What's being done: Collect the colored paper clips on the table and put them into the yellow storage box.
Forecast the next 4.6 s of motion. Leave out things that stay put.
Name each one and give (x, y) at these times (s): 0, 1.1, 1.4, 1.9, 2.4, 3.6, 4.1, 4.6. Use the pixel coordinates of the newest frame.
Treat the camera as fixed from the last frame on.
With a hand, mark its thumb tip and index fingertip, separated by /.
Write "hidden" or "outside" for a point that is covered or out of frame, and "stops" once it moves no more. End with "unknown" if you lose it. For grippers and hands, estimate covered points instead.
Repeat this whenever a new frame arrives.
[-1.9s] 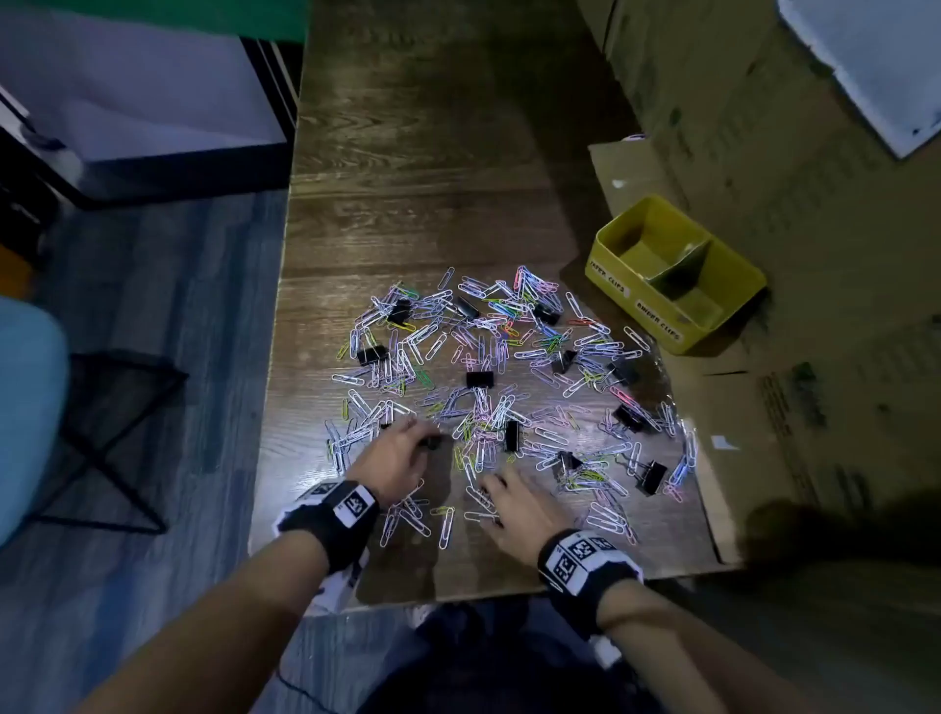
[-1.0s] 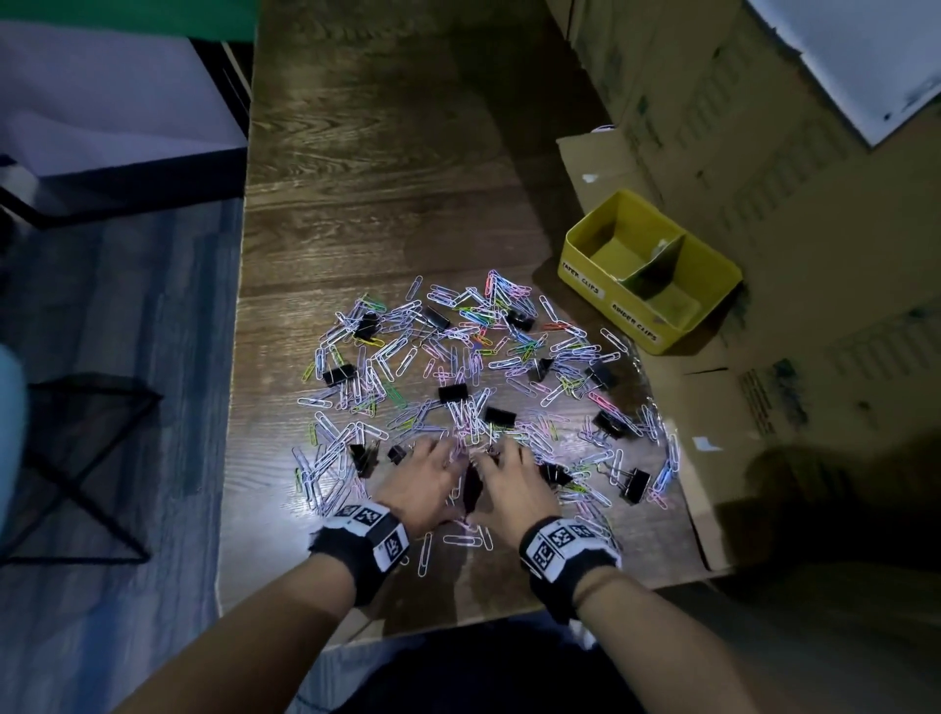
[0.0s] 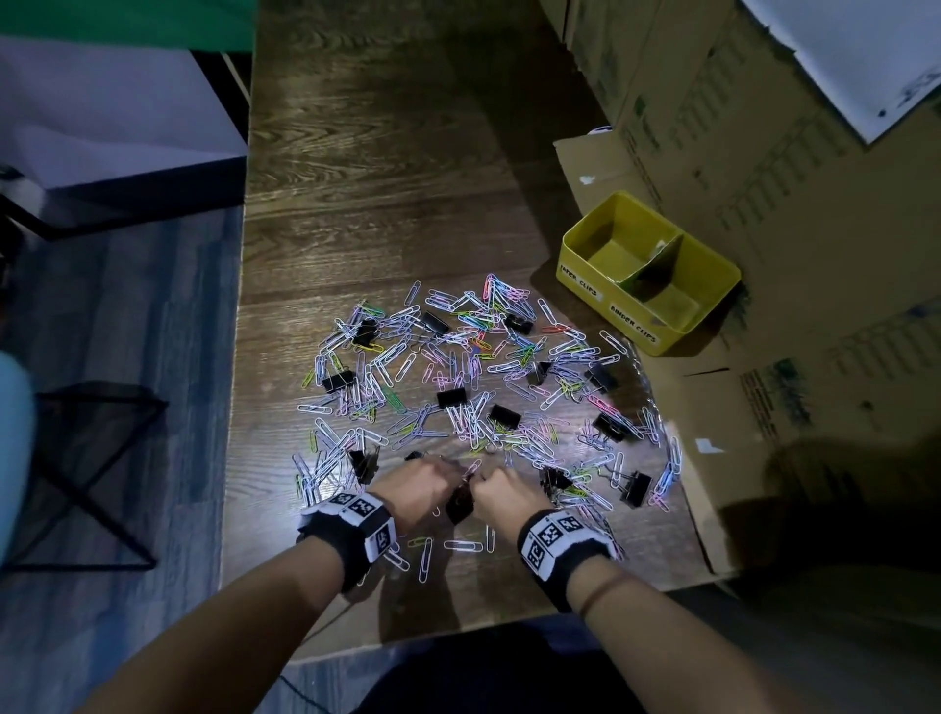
black binder clip: (610, 427) (610, 427) (610, 427) (617, 428) (656, 390) (702, 406) stops
black binder clip: (635, 489) (635, 489) (635, 489) (635, 489) (635, 489) (717, 431) (725, 424) (725, 424)
black binder clip: (554, 478) (554, 478) (554, 478) (547, 423) (540, 372) stops
bunch of colored paper clips: (470, 471) (640, 223) (620, 235) hidden hidden hidden hidden hidden
bunch of colored paper clips: hidden hidden hidden hidden hidden hidden (593, 489) (572, 468)
left hand: (448, 491)/(460, 485) (610, 243)/(612, 232) (602, 242)/(612, 238) (573, 500)/(578, 472) (543, 414)/(543, 409) (661, 490)/(693, 469) (582, 468)/(607, 446) (553, 446)/(566, 444)
right hand: (484, 493)/(482, 487) (648, 232)/(649, 223) (624, 244)/(622, 225) (613, 409)/(605, 388) (676, 389)/(665, 385) (706, 444)/(719, 421) (623, 498)/(644, 469) (591, 485)/(584, 452)

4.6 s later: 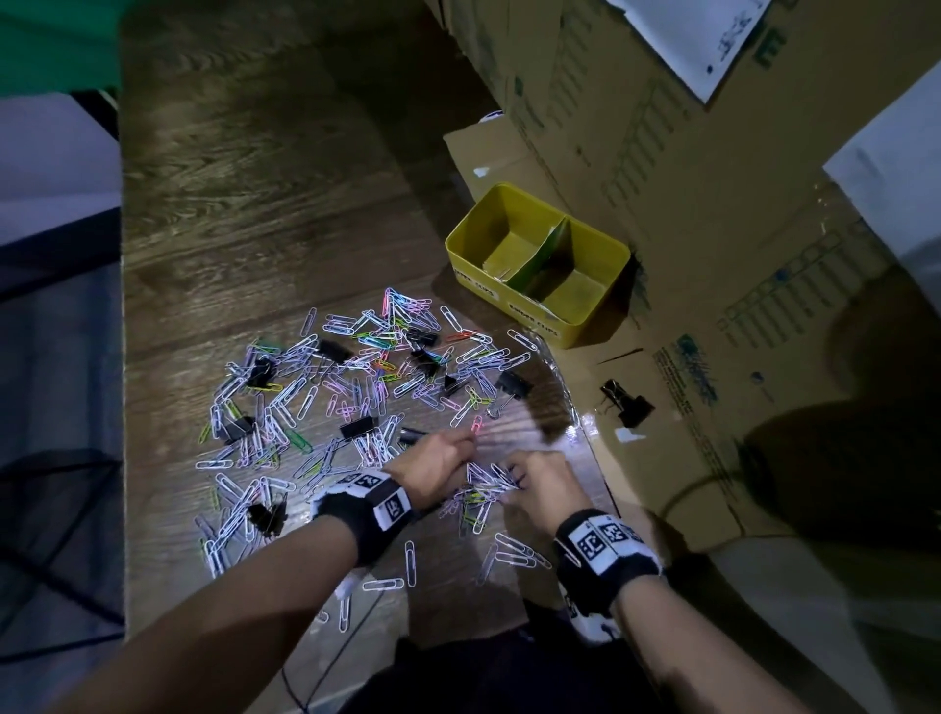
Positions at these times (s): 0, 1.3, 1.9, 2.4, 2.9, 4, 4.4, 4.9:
black binder clip: (513, 384) (513, 384) (513, 384) (511, 388) (583, 366) (592, 370) stops
bunch of colored paper clips: (487, 483) (558, 211) (500, 269) (500, 269) (500, 269) (500, 269) (500, 269) hidden
bunch of colored paper clips: hidden hidden hidden hidden hidden (483, 437) (516, 389) (533, 225)
left hand: (463, 464)/(478, 458) (494, 176)/(496, 172) (489, 344)/(483, 329) (432, 371)/(439, 360) (513, 404)/(517, 362) (460, 442)/(461, 432) (448, 389)/(450, 383) (495, 223)/(495, 217)
right hand: (508, 497)/(499, 462) (545, 212)/(562, 179) (488, 249)/(492, 215) (512, 402)/(504, 371) (586, 389)/(584, 349) (511, 443)/(505, 425) (509, 381)/(506, 367) (526, 211)/(534, 189)

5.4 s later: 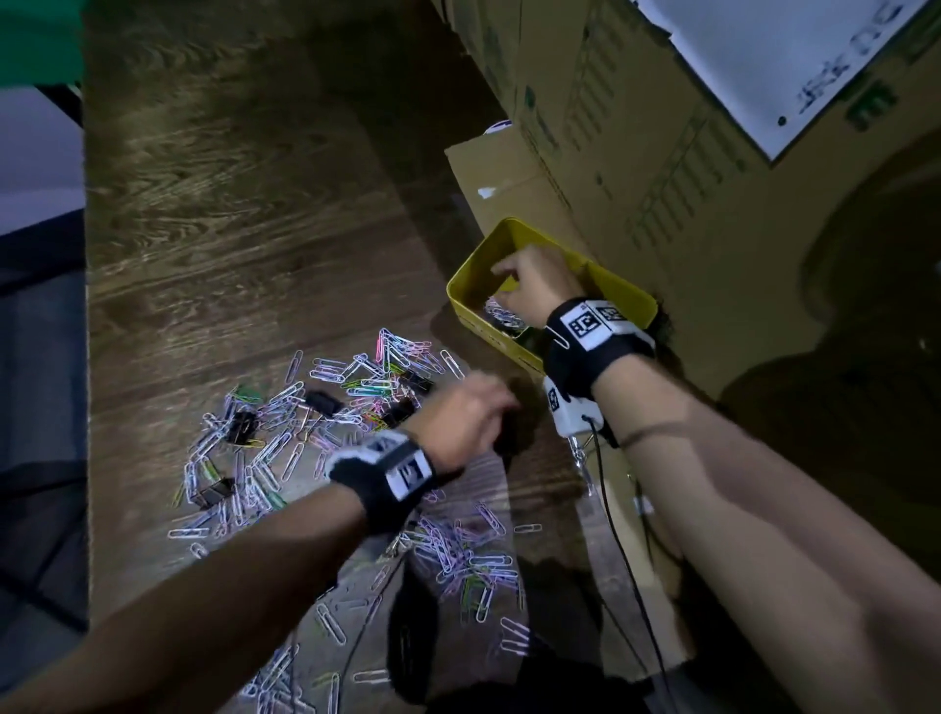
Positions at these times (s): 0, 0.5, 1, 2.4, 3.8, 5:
bunch of colored paper clips: hidden hidden (502, 597) (485, 502) (503, 301) hidden
left hand: (495, 411)/(511, 409) (496, 640)/(518, 569) (458, 629)/(489, 607) (413, 512)/(418, 474) (429, 497)/(430, 501) (439, 578)/(441, 568)
right hand: (498, 289)/(496, 265) (503, 523)/(502, 520) (510, 657)/(514, 641) (501, 516)/(500, 489) (512, 293)/(505, 266) (469, 574)/(456, 541)

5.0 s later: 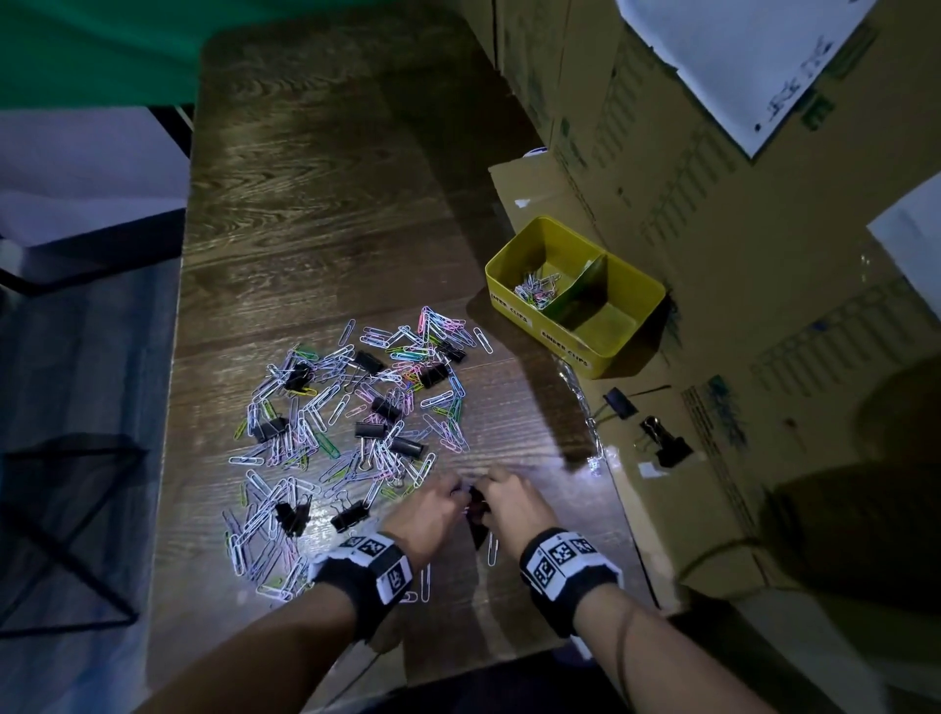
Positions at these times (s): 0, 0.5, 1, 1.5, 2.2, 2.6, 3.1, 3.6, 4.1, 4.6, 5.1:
bunch of colored paper clips: (470, 501) (461, 500) (443, 458) (531, 254) hidden hidden hidden hidden hidden hidden hidden
bunch of colored paper clips: hidden hidden hidden hidden hidden hidden hidden (460, 485) (469, 501) (464, 490) (459, 435)
left hand: (460, 515)/(462, 508) (455, 502)/(459, 489) (438, 468)/(438, 462) (523, 267)/(522, 263) (453, 361)/(460, 364) (403, 469)/(413, 437) (433, 517)/(438, 478) (434, 480)/(458, 437) (458, 519)/(475, 465) (442, 494)/(450, 491) (435, 446)/(438, 434)
right hand: (487, 513)/(477, 487) (499, 494)/(489, 491) (494, 495)/(490, 488) (546, 325)/(552, 314) (538, 273)/(539, 272) (444, 389)/(438, 388) (458, 476)/(442, 452) (475, 513)/(465, 471) (473, 536)/(474, 469) (503, 498)/(484, 480) (497, 453)/(492, 436)

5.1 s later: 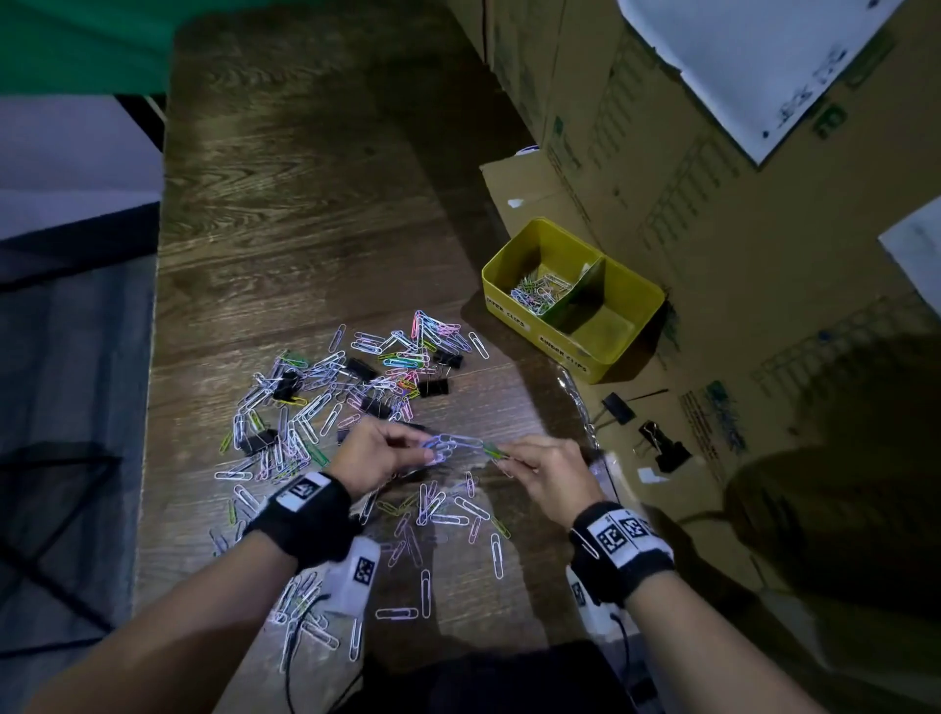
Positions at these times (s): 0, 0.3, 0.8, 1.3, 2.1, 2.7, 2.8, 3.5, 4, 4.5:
bunch of colored paper clips: (459, 446) (488, 329) (536, 257) hidden hidden hidden hidden hidden hidden hidden
bunch of colored paper clips: hidden hidden hidden hidden (434, 547) (454, 536) (458, 530) (446, 523) (447, 473) (528, 282)
left hand: (435, 458)/(438, 446) (478, 336)/(482, 322) (527, 267)/(540, 265) (474, 447)/(489, 426) (413, 620)/(422, 610) (418, 562)/(434, 546) (422, 552)/(439, 504) (421, 540)/(436, 523) (415, 491)/(421, 481) (517, 267)/(513, 265)
right hand: (498, 464)/(493, 446) (512, 365)/(519, 337) (547, 260)/(544, 249) (486, 369)/(478, 364) (446, 633)/(451, 612) (451, 560)/(472, 531) (453, 568)/(497, 505) (465, 527)/(457, 516) (471, 481)/(472, 463) (532, 304)/(539, 285)

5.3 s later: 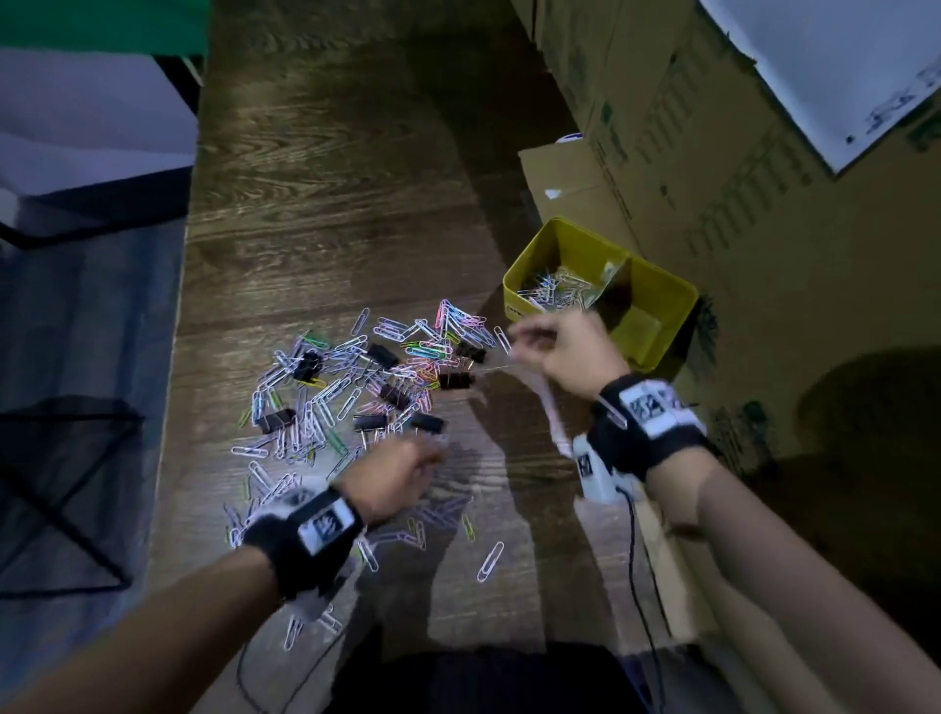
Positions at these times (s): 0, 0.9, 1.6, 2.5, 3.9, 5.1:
black binder clip: (355, 518) (355, 518) (355, 518) hidden (346, 510) (435, 443)
black binder clip: (295, 518) (295, 518) (295, 518) hidden (284, 512) (214, 429)
small bunch of paper clips: hidden (462, 543) (462, 543) (589, 284) hidden hidden
left hand: (428, 466)/(447, 468) (430, 550)/(432, 537) (423, 538)/(424, 532) (571, 272)/(570, 276) (299, 523)/(304, 505) (311, 622)/(300, 534)
right hand: (511, 354)/(509, 331) (463, 555)/(467, 539) (484, 544)/(481, 533) (582, 297)/(585, 308) (346, 507)/(341, 505) (349, 577)/(366, 512)

